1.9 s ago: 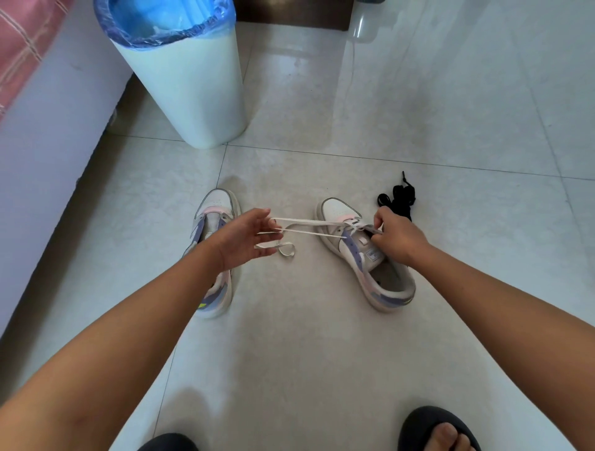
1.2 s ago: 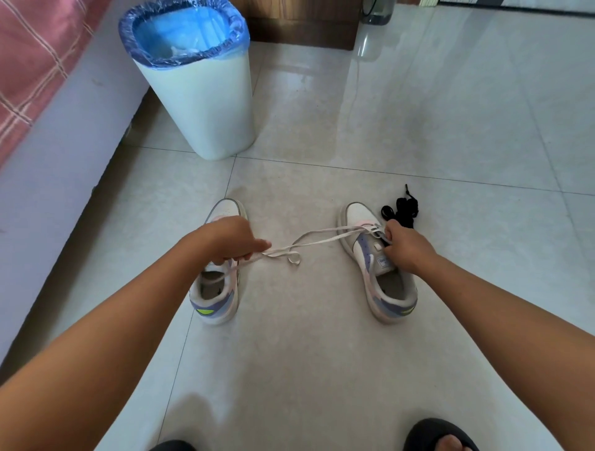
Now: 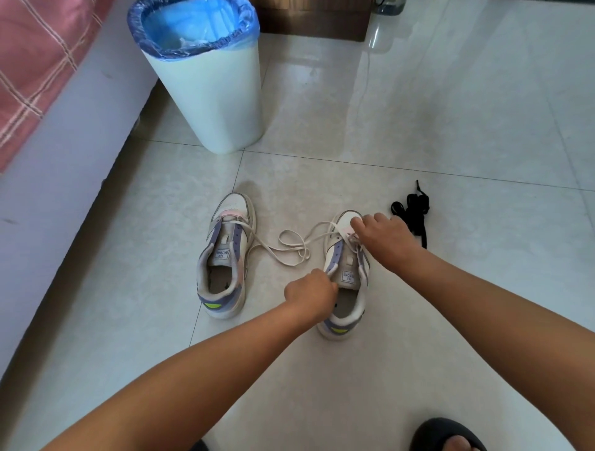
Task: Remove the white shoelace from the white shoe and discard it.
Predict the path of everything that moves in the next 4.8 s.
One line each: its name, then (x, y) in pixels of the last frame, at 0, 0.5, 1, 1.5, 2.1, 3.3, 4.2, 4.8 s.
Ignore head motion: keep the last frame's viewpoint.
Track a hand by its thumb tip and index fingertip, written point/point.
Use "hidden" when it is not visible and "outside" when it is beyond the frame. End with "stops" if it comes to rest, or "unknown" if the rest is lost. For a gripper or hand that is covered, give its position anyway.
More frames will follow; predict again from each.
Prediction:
white and purple sneaker: (347, 275) (340, 279) (333, 284) (319, 283) (322, 286) (326, 304) (332, 281) (328, 278)
white shoelace: (302, 244) (307, 245) (323, 252) (345, 245) (341, 240) (349, 327) (382, 276) (418, 274)
left hand: (325, 282)/(316, 280) (314, 289)/(309, 287) (305, 294)/(302, 296) (292, 288)/(284, 293) (309, 250)/(301, 250) (316, 320)/(310, 316) (308, 259)/(299, 260) (303, 253)/(297, 253)
right hand: (373, 244)/(369, 228) (385, 231)/(387, 227) (394, 214)/(406, 212) (460, 200)/(451, 198) (376, 231)/(379, 227) (343, 279)/(337, 284) (392, 277)/(400, 254) (332, 289)/(336, 256)

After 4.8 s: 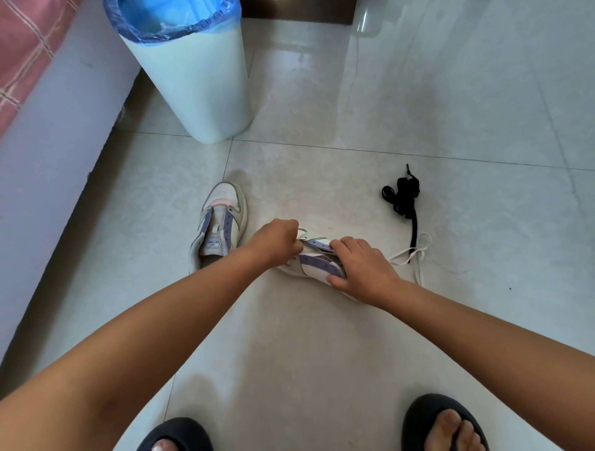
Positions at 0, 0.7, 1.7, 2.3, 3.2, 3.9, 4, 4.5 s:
white and purple sneaker: (321, 263) (355, 252) (357, 260) (355, 258) (351, 259) (342, 262) (341, 266) (346, 254)
white shoelace: (409, 256) (263, 217) (253, 214) (253, 226) (260, 211) (257, 212) (304, 226) (277, 199)
left hand: (295, 240)/(289, 240) (193, 191)/(185, 187) (223, 179)/(228, 175) (236, 195)/(235, 189) (327, 229)/(332, 227) (317, 189)/(333, 183) (316, 166)/(330, 170) (313, 246)/(319, 230)
right hand: (324, 274)/(328, 241) (364, 258)/(365, 233) (371, 270)/(364, 242) (370, 267)/(362, 242) (365, 268)/(360, 245) (359, 271)/(346, 253) (359, 273)/(344, 255) (352, 262)/(349, 236)

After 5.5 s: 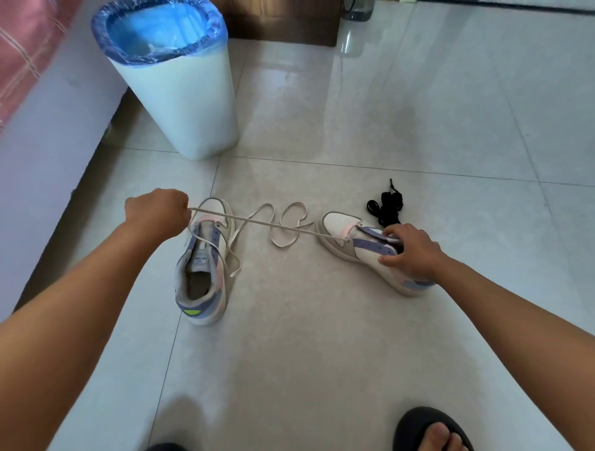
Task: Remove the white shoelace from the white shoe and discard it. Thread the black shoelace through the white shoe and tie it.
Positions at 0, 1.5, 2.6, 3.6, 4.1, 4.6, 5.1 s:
white and purple sneaker: (374, 250) (366, 256) (341, 263) (341, 263) (341, 263) (348, 279) (323, 264)
white and purple sneaker: (205, 260) (205, 260) (205, 260) (205, 260) (205, 260) (205, 260) (241, 283)
white shoelace: (260, 221) (284, 250) (262, 176) outside (179, 76) hidden hidden
white trash bin with blue liner: (173, 79) (173, 79) (173, 79) (173, 56) (187, 64) (176, 63) (176, 53)
left hand: (182, 205)/(179, 216) (288, 236)/(274, 201) (222, 175)/(224, 170) (156, 88)/(137, 87) (162, 89)/(144, 82) (181, 112)/(167, 111) (241, 270)/(250, 233)
right hand: (377, 257)/(382, 233) (365, 259)/(379, 242) (290, 163)/(284, 190) outside (210, 53)/(206, 65) (354, 262)/(355, 263) (327, 274)/(335, 263)

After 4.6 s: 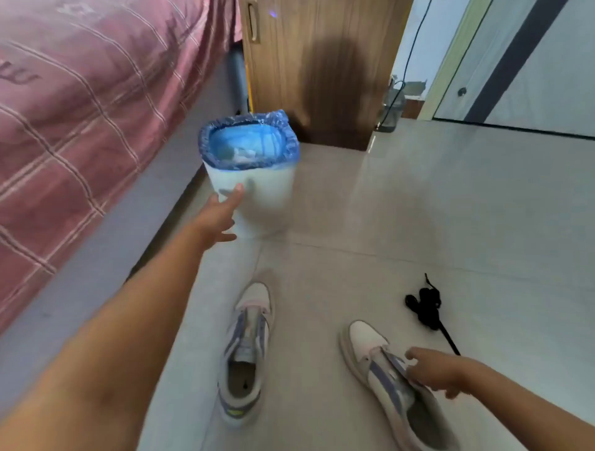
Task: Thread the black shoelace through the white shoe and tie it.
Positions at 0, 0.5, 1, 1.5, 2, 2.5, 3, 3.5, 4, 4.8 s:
white and purple sneaker: (395, 386) (373, 368) (366, 354) stops
white and purple sneaker: (245, 352) (285, 382) (322, 384) (320, 361) stops
black shoelace: (427, 307) (427, 307) (422, 305) (365, 234) (262, 138) (242, 146) (309, 133) (312, 134) (317, 153) (338, 153)
left hand: (255, 213)/(236, 208) (287, 367)/(297, 325) (325, 369)/(320, 334) (339, 232)/(329, 220) (250, 107)/(281, 118) (222, 102)/(225, 93) (249, 100)/(260, 108) (293, 133)/(302, 126) (285, 157)/(295, 158) (311, 150)/(322, 136)
right hand: (406, 370)/(404, 368) (377, 381)/(381, 366) (411, 328)/(416, 315) (365, 243)/(376, 225) (295, 143)/(284, 127) (303, 105)/(309, 138) (327, 122)/(310, 126) (322, 131)/(336, 120) (324, 146)/(336, 138) (340, 159)/(331, 132)

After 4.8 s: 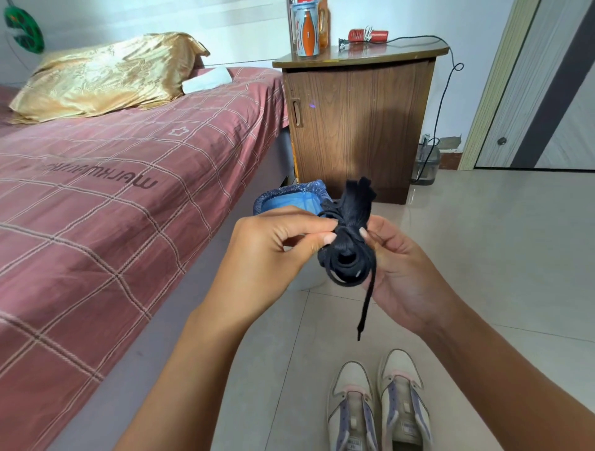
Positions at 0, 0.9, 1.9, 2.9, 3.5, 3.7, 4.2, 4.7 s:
black shoelace: (348, 236) (332, 242) (330, 249) (323, 279) (308, 285) (298, 296) (276, 292) (282, 306)
left hand: (328, 235)/(336, 224) (307, 237)/(310, 239) (312, 250)/(318, 237) (286, 251)/(313, 267) (298, 270)/(305, 276) (296, 283)/(302, 280) (251, 257)/(262, 265) (268, 269)/(280, 278)
right hand: (353, 237)/(341, 222) (345, 243)/(338, 240) (341, 257)/(344, 258) (327, 260)/(322, 262) (335, 260)/(312, 263) (332, 261)/(307, 260) (350, 251)/(328, 265) (341, 282)/(339, 270)

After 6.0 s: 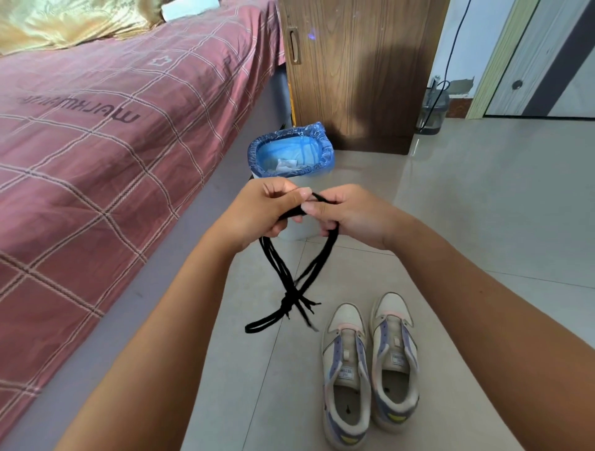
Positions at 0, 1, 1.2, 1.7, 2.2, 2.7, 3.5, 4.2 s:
white and purple sneaker: (346, 374) (346, 374) (346, 374) (346, 374) (346, 374) (346, 374) (346, 374) (327, 395)
black shoelace: (302, 209) (432, 154) (544, 160) (582, 158) (464, 233) (415, 218) (369, 270) (364, 311)
black shoelace: hidden (382, 256) (359, 263) (448, 292) stops
left hand: (307, 192)/(303, 207) (348, 175)/(344, 179) (472, 152)/(464, 157) (419, 92)/(429, 87) (382, 165)/(386, 167) (327, 202)/(329, 214) (197, 257)/(195, 263) (333, 403)/(327, 387)
right hand: (304, 205)/(309, 217) (524, 129)/(508, 149) outside outside (554, 186)/(565, 217) (499, 218)/(497, 234) (553, 249)/(582, 275) (337, 403)/(339, 402)

